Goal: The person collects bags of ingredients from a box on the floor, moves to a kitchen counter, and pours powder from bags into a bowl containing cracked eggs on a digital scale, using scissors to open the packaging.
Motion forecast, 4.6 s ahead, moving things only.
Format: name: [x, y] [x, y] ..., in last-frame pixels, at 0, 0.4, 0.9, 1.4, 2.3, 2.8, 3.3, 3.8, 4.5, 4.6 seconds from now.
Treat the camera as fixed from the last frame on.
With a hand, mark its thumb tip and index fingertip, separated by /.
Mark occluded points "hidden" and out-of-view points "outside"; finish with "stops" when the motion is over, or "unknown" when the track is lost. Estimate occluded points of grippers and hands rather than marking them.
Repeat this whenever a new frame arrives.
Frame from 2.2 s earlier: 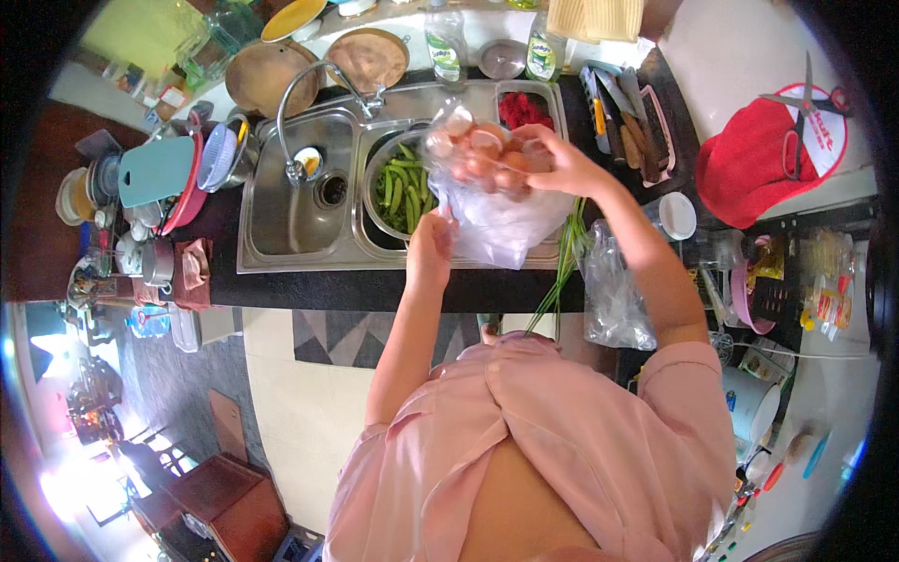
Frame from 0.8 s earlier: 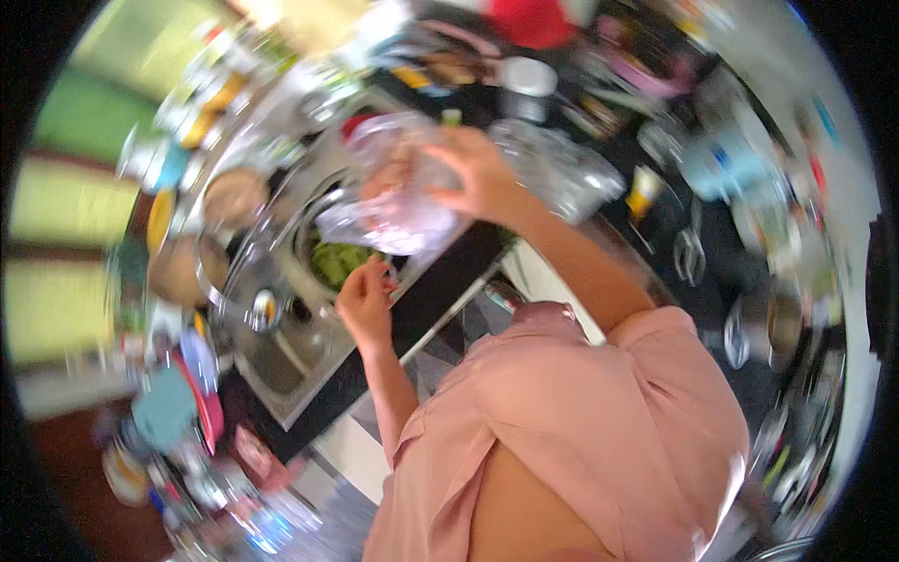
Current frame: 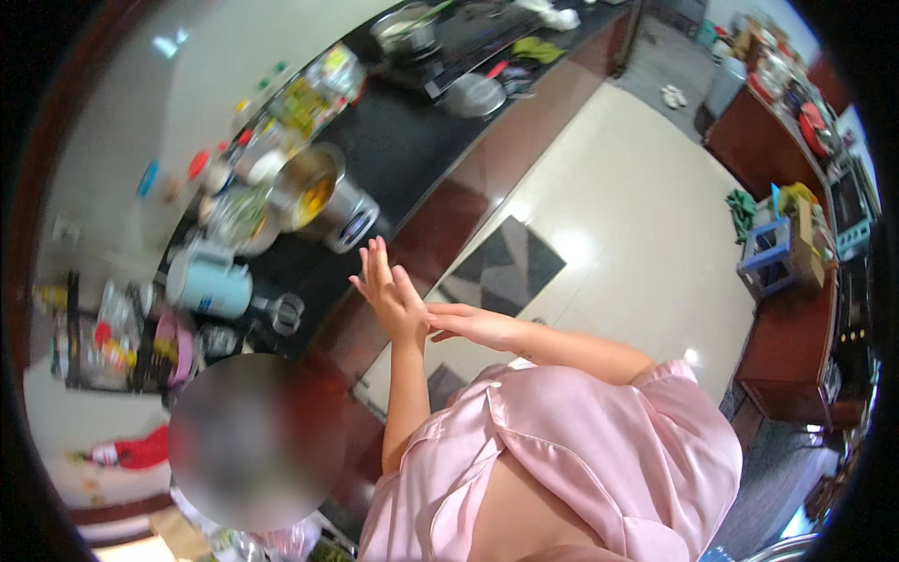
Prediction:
folded gray-green cloth: hidden hidden [818, 212] [818, 212] [820, 224] [826, 184] [834, 219] [826, 224] [830, 198] [832, 192]
yellow and white Bakers' Choice bag: hidden hidden hidden [820, 237] [820, 237] [820, 237] [820, 237] [818, 238] [825, 210] [827, 200]
pink and light blue bag: hidden hidden hidden [821, 240] [821, 240] [821, 240] [820, 241] [823, 236] [824, 216] [825, 209]
left hand: [398, 268]/[381, 240] [644, 161]/[661, 190] [727, 160]/[727, 179] [784, 194]/[781, 203] [809, 220]/[810, 218] [816, 174]/[817, 173] [820, 215]/[826, 224] [815, 237]/[812, 230] [822, 205]/[821, 204] [823, 198]/[822, 196]
right hand: [430, 310]/[408, 317] [652, 198]/[668, 175] [720, 205]/[725, 214] [781, 274]/[781, 283] [830, 263]/[827, 266] [829, 249]/[827, 252] [817, 252]/[811, 254] [819, 236]/[813, 234] [805, 250]/[806, 254] [803, 257]/[804, 258]

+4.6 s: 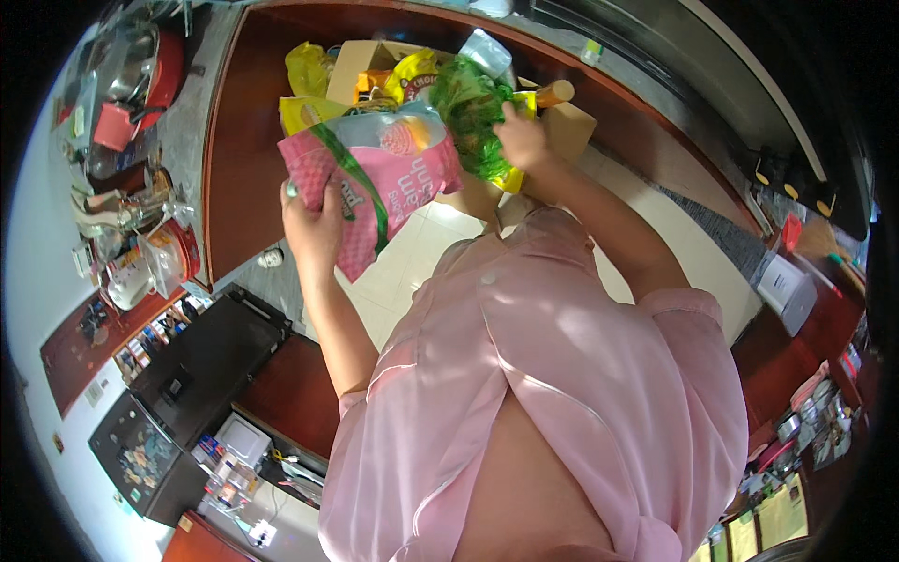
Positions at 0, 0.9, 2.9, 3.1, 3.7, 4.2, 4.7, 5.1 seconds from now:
folded gray-green cloth: [292, 190] [291, 273] [325, 143] [373, 84] [401, 92] [383, 109] stops
yellow and white Bakers' Choice bag: [309, 115] [298, 201] [357, 75] [409, 41] [430, 79] [407, 93] stops
pink and light blue bag: [374, 176] [353, 255] [393, 162] [430, 115] [439, 105] stops
green plastic bag: [472, 115] [479, 113] [571, 190] [592, 203] [577, 186] [627, 219] [612, 225] [607, 228]
yellow and white Bakers' Choice bag: [511, 155] [511, 155] [511, 155] [511, 155] [511, 155] [506, 144] [509, 137] [496, 138]
left hand: [332, 181]/[324, 173] [328, 259]/[325, 257] [374, 154]/[368, 154] [409, 102]/[394, 95] [418, 108]/[391, 85] [484, 160]/[476, 141] [517, 148]/[506, 121] [490, 155]/[498, 136]
right hand: [504, 143]/[502, 129] [508, 137]/[525, 136] [562, 141]/[548, 144] [592, 159]/[579, 163] [582, 139]/[565, 143] [630, 182]/[621, 175] [627, 191]/[612, 184] [619, 193]/[607, 188]

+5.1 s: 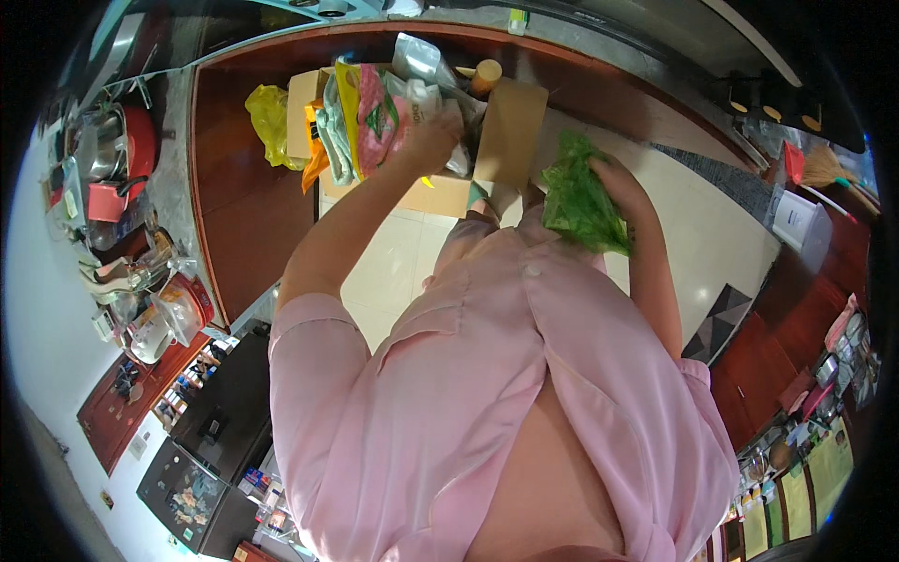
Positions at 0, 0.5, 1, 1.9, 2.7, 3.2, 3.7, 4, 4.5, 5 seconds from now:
green plastic bag: [583, 200] [600, 208] [566, 204] [559, 186] [514, 138] [610, 133] [567, 120] [528, 122] [563, 139] [476, 403]
yellow and white Bakers' Choice bag: [442, 133] [440, 153] stops
silver foil pouch: [423, 60] [423, 60] [423, 60] [394, 78] [398, 82] [371, 85] [413, 61] [413, 61] [413, 61] hidden
wooden rolling pin: [485, 77] [485, 77] [485, 77] [485, 77] [514, 82] [537, 86] [515, 84] [507, 85] [496, 86] [496, 86]
white and purple flour bag: hidden hidden hidden [468, 107] [458, 114] [449, 109] [447, 143] [324, 219] [332, 317] [455, 476]
left hand: [453, 149]/[457, 129] [450, 122]/[457, 89] [456, 130]/[459, 121] [451, 86]/[450, 96] [448, 100]/[443, 103] [427, 117]/[424, 115] [399, 162]/[410, 155] [240, 295]/[248, 271] [297, 364]/[298, 357] [462, 475]/[465, 469]
right hand: [588, 160]/[577, 157] [612, 170]/[599, 169] [574, 163]/[564, 165] [566, 153]/[557, 134] [494, 127]/[495, 90] [613, 95]/[616, 75] [555, 92]/[554, 64] [497, 106]/[496, 77] [534, 111]/[524, 107] [458, 406]/[448, 404]

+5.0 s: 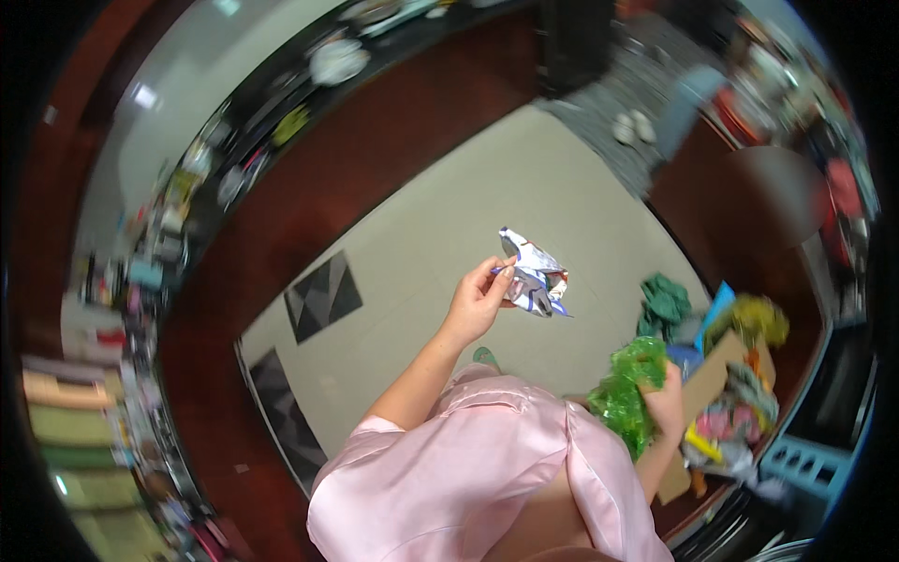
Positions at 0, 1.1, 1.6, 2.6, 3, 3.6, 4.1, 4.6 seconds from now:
green plastic bag: [628, 393] [275, 218] [222, 199] [230, 218] [233, 223] [236, 222] [236, 217] [232, 201]
white and purple flour bag: [534, 275] [237, 308] [228, 227] stops
green and white printed starch packet: hidden hidden hidden [216, 211] [220, 214] [225, 213] [218, 213] [205, 171]
left hand: [511, 273]/[514, 280] [219, 336]/[221, 322] [213, 246]/[217, 236] [224, 231]/[221, 229] [219, 242]/[224, 239] [216, 238]/[221, 232] [221, 230]/[226, 230] [211, 216]/[211, 216]
right hand: [635, 374]/[637, 360] [256, 215]/[257, 217] [205, 189]/[208, 185] [214, 207]/[217, 207] [221, 213]/[220, 208] [227, 213]/[229, 208] [224, 210]/[218, 208] [202, 154]/[207, 157]

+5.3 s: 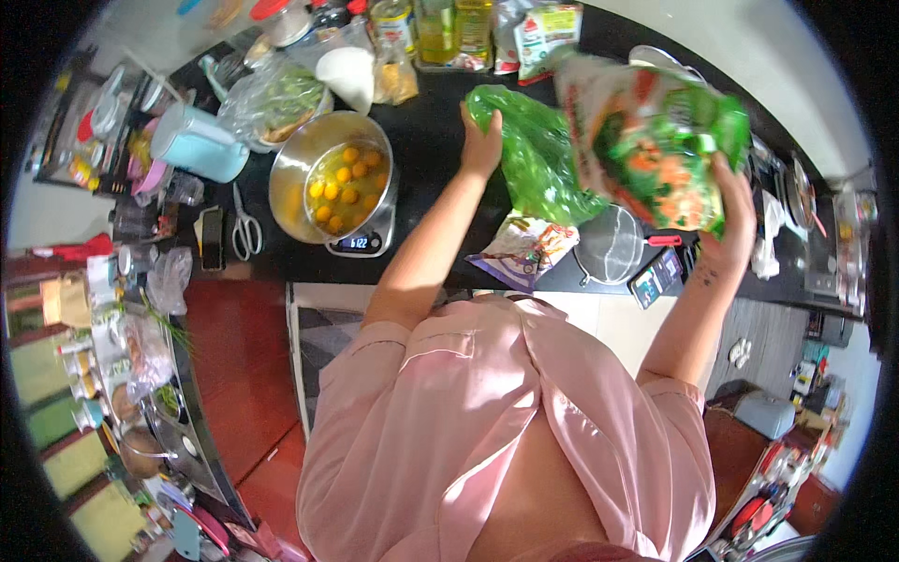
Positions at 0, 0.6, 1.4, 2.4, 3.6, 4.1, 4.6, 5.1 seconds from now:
green and white printed starch packet: [653, 148] [532, 237] [546, 215] [527, 259] [196, 277] [209, 249] [213, 260] [143, 375]
gray-handled kitchen scissors: [243, 228] [243, 228] [243, 228] [243, 228] [243, 228] [271, 221] [249, 227] [146, 318]
left hand: [497, 119]/[474, 107] [503, 187]/[497, 192] [483, 205]/[484, 192] [448, 240]/[447, 227] [170, 286]/[185, 263] [186, 263]/[199, 249] [192, 280]/[205, 276] [141, 395]/[149, 384]
right hand: [726, 169]/[711, 157] [548, 213]/[551, 208] [597, 229]/[589, 209] [565, 253]/[576, 246] [159, 244]/[165, 237] [273, 235]/[287, 225] [251, 234]/[264, 241] [145, 334]/[155, 314]

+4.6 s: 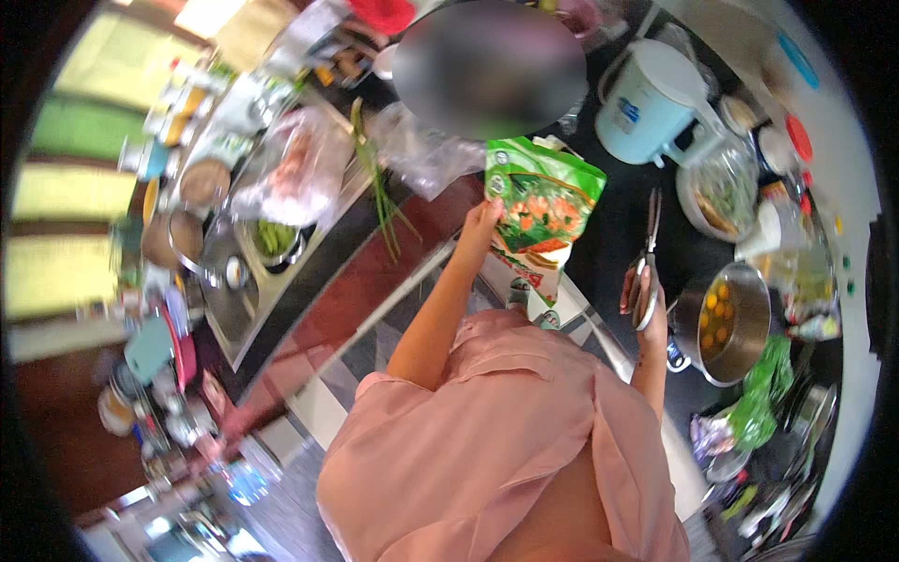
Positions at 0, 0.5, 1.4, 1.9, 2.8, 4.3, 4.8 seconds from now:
green and white printed starch packet: [541, 214] [282, 214] [262, 212] [266, 219] [352, 176] [777, 440] [770, 387]
gray-handled kitchen scissors: [648, 267] [391, 181] [297, 170] [305, 161] [624, 251] [692, 288] [692, 288]
left hand: [490, 200]/[503, 208] [257, 237]/[277, 229] [235, 219]/[253, 226] [239, 226]/[257, 224] [344, 168]/[379, 152] [819, 371]/[811, 393] [815, 339]/[807, 345]
right hand: [635, 267]/[625, 275] [383, 207]/[408, 188] [288, 186]/[307, 177] [288, 167]/[309, 180] [612, 271]/[622, 271] [765, 416]/[762, 376] [770, 426]/[769, 403]

